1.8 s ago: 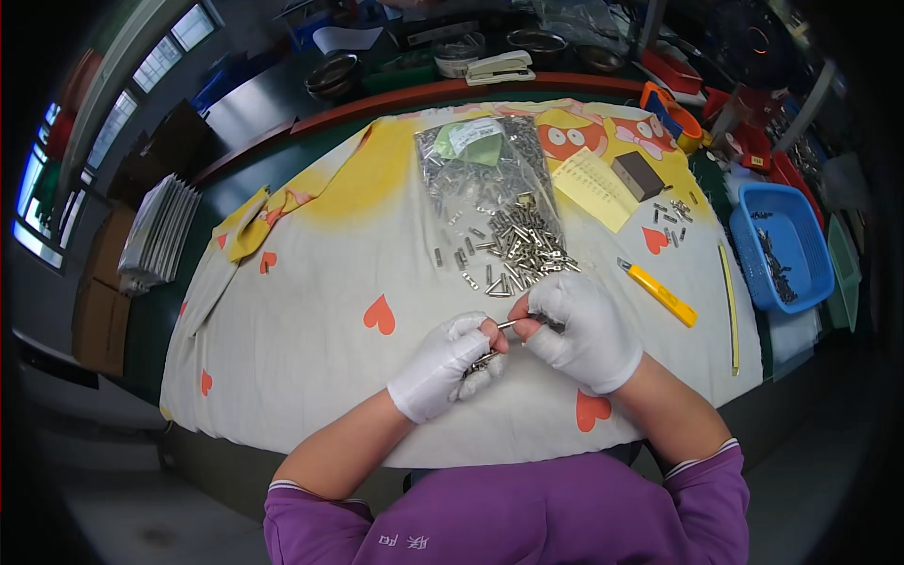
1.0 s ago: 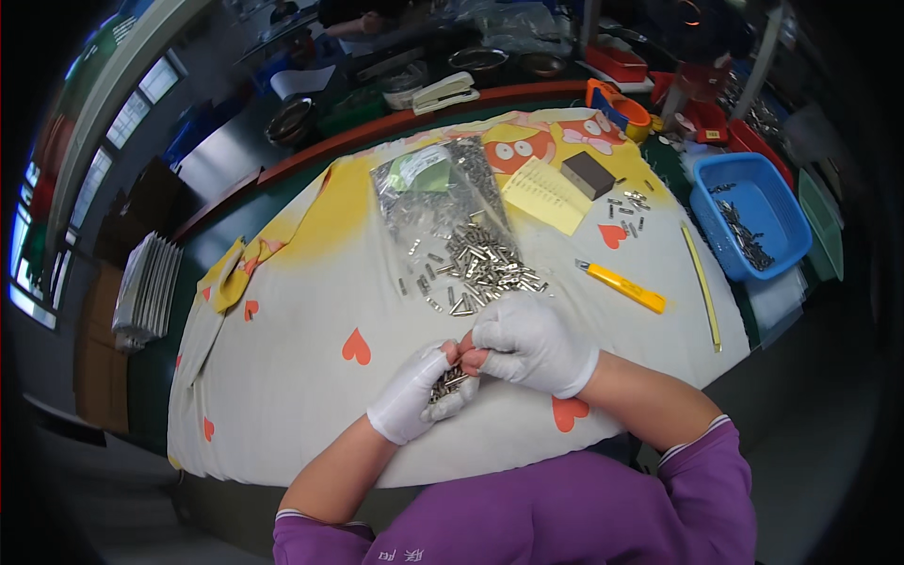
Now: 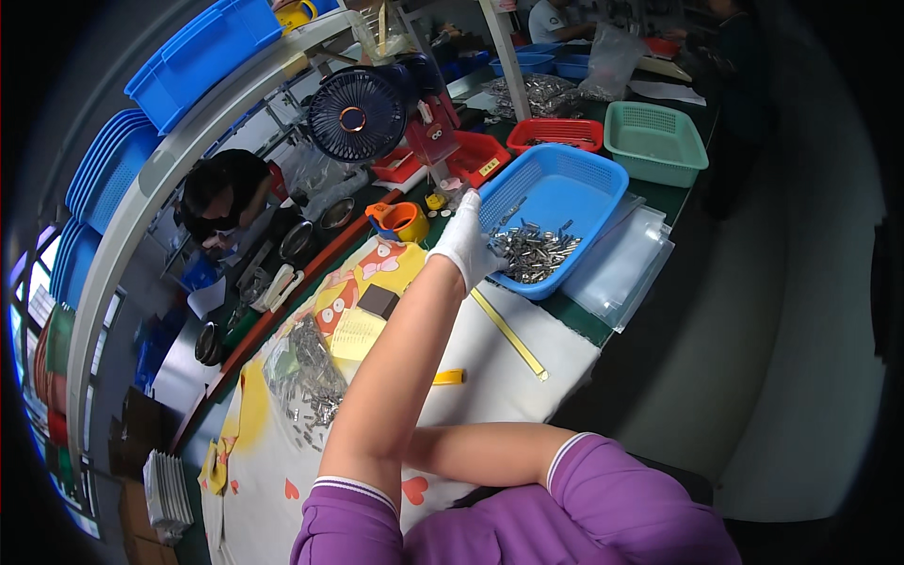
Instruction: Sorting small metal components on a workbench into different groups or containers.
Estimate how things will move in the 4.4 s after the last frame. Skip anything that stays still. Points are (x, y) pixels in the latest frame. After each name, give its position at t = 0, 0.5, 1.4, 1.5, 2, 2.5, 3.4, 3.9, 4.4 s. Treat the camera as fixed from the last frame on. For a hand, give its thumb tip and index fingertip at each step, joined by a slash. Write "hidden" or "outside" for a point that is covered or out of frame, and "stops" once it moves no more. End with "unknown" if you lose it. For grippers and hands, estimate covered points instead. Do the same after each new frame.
blue plastic basket: (548, 218) (548, 218) (536, 216) (539, 212) (538, 197) (540, 225) stops
left hand: (471, 189)/(496, 215) (406, 235)/(421, 220) (503, 258)/(509, 264) (508, 264)/(513, 263) (495, 273)/(495, 260) (498, 264)/(503, 270) (313, 444)/(313, 436) (324, 442)/(315, 439) (328, 442)/(325, 439)
right hand: (329, 433)/(319, 428) (342, 452)/(331, 440) (338, 447)/(336, 437) (340, 443)/(339, 436) (343, 457)/(343, 457) (343, 460)/(348, 459) (348, 404)/(338, 405) (314, 373)/(318, 356) (321, 357)/(324, 344)

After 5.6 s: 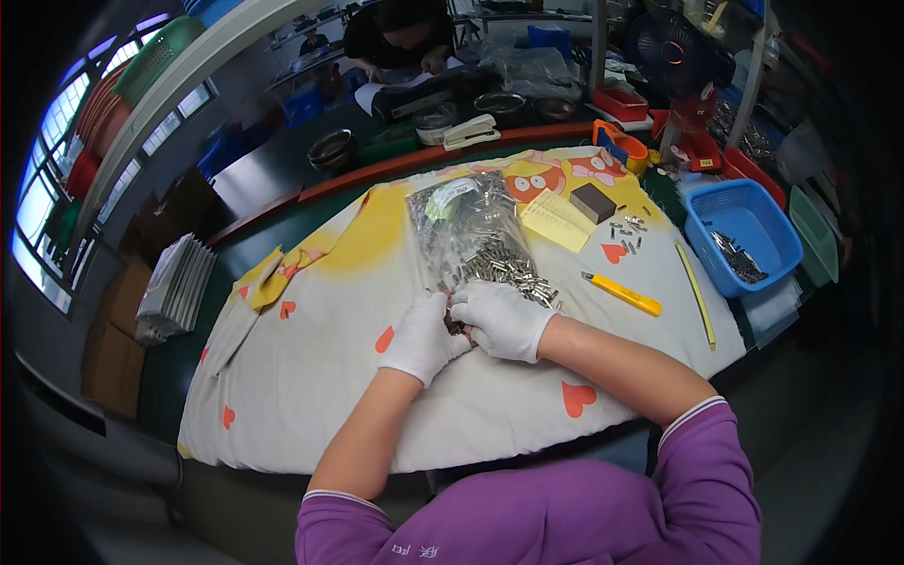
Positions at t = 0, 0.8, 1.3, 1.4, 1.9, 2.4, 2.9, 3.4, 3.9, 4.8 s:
heap of small metal parts: (463, 319) (485, 323) stops
left hand: (466, 332)/(447, 301) (460, 328)/(460, 318) (488, 355)/(483, 340) (494, 352)/(488, 342) (493, 347)/(489, 337) (504, 354)/(504, 363) (465, 321)/(471, 340) (492, 362)/(486, 360) (485, 352)/(487, 370) (468, 333)/(470, 339)
right hand: (473, 330)/(458, 320) (531, 323)/(517, 319) (525, 340)/(503, 308) (514, 346)/(500, 317) (542, 291)/(509, 280) (542, 348)/(475, 311) (523, 361)/(517, 357) (515, 355)/(518, 345) (506, 352)/(510, 340) (516, 361)/(516, 352)

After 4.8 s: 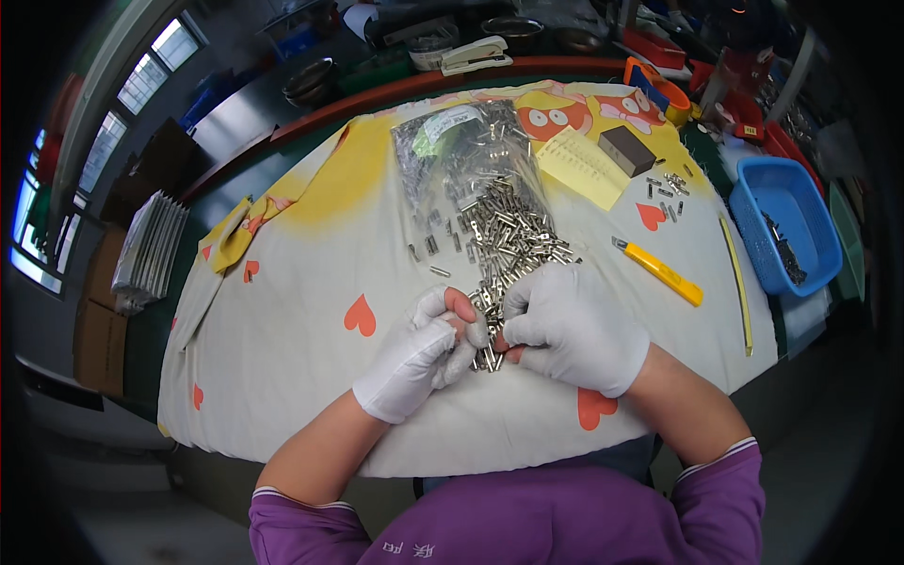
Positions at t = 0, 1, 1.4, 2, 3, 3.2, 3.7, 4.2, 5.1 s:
left hand: (462, 313)/(466, 318) (486, 327)/(486, 356) (479, 322)/(486, 359) (466, 322)/(477, 319) (487, 329)/(487, 345) (484, 326)/(485, 349) (481, 319)/(483, 356) (470, 320)/(480, 361) (492, 335)/(485, 338)
right hand: (523, 348)/(524, 338) (519, 342)/(526, 325) (513, 338)/(521, 322) (518, 340)/(516, 322) (514, 328)/(513, 316) (513, 326)/(514, 315) (512, 329)/(516, 319) (506, 335)/(511, 321) (521, 344)/(528, 334)

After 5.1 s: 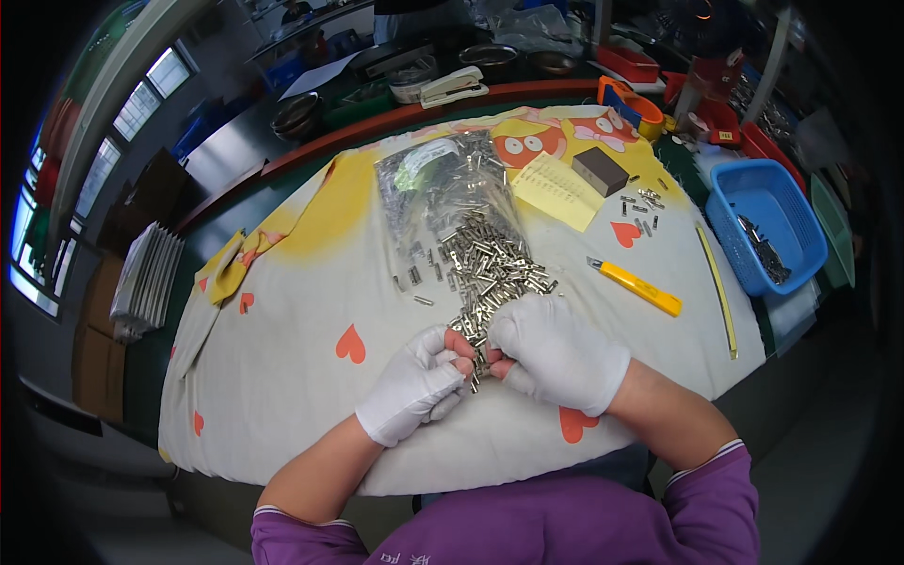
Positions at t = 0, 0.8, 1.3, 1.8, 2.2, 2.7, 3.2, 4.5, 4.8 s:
left hand: (473, 357)/(468, 360) (460, 345)/(465, 377) (458, 346)/(468, 376) (460, 357)/(464, 362) (472, 369)/(477, 362) (476, 357)/(475, 372) (464, 344)/(473, 379) (465, 343)/(463, 358) (478, 363)/(476, 370)
right hand: (503, 364)/(509, 354) (491, 357)/(492, 344) (492, 358)/(499, 349) (536, 362)/(536, 354) (514, 359)/(515, 348) (495, 360)/(493, 354) (494, 353)/(495, 345) (516, 360)/(520, 354) (502, 362)/(505, 348)

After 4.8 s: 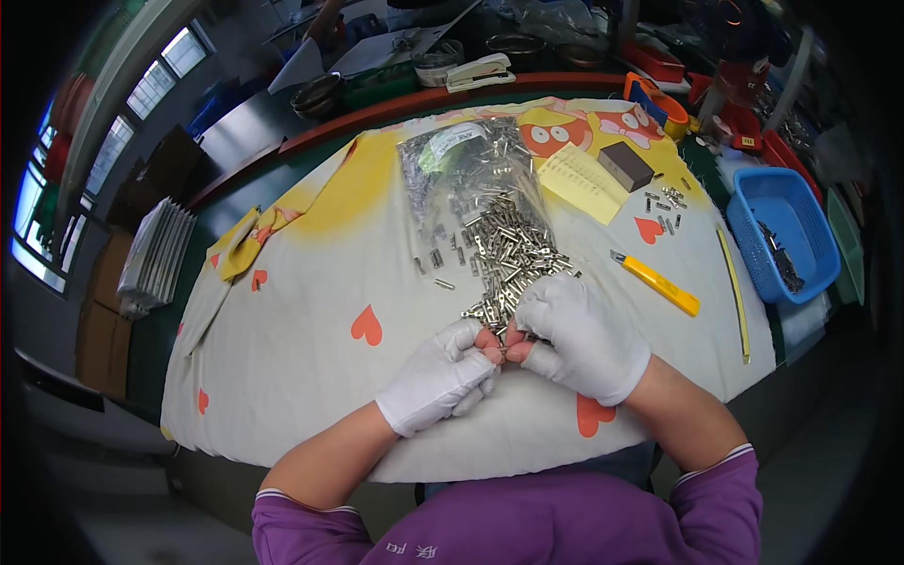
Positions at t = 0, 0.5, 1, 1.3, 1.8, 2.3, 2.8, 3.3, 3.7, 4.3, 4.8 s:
left hand: (497, 351)/(495, 358) (484, 333)/(490, 367) (488, 333)/(497, 358) (483, 336)/(487, 347) (497, 347)/(491, 345) (488, 350)/(488, 357) (484, 330)/(487, 365) (483, 337)/(486, 349) (490, 338)/(487, 347) (498, 346)/(490, 349) (488, 345)/(489, 356)
right hand: (521, 351)/(526, 336) (517, 348)/(525, 336) (509, 351)/(509, 340) (554, 343)/(557, 331) (533, 342)/(538, 335) (517, 353)/(531, 337) (515, 349)/(520, 335) (537, 344)/(540, 330) (541, 350)/(542, 338) (539, 349)/(538, 338) (524, 352)/(523, 335)

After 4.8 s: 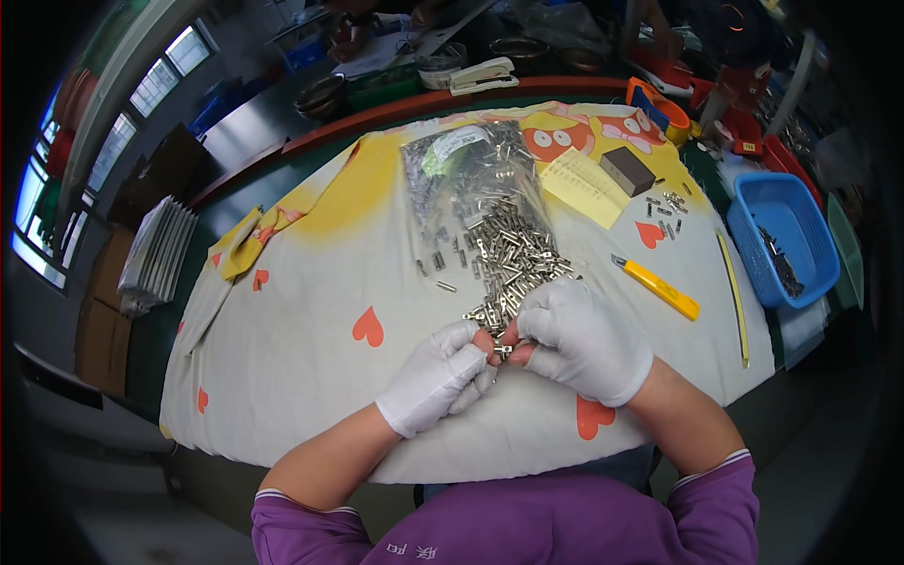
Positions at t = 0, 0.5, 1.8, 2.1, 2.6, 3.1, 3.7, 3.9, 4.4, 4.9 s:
left hand: (489, 348)/(490, 359) (485, 335)/(490, 367) (491, 345)/(491, 356) (486, 333)/(491, 364) (486, 340)/(493, 355) (494, 345)/(490, 351) (491, 338)/(490, 360) (487, 331)/(492, 358) (490, 340)/(489, 356) (480, 329)/(476, 343)
right hand: (525, 355)/(524, 339) (521, 351)/(521, 336) (523, 352)/(526, 335) (521, 351)/(523, 334) (536, 334)/(544, 322) (536, 345)/(540, 335) (522, 354)/(524, 337) (524, 351)/(528, 337) (519, 342)/(528, 338) (537, 349)/(539, 338)

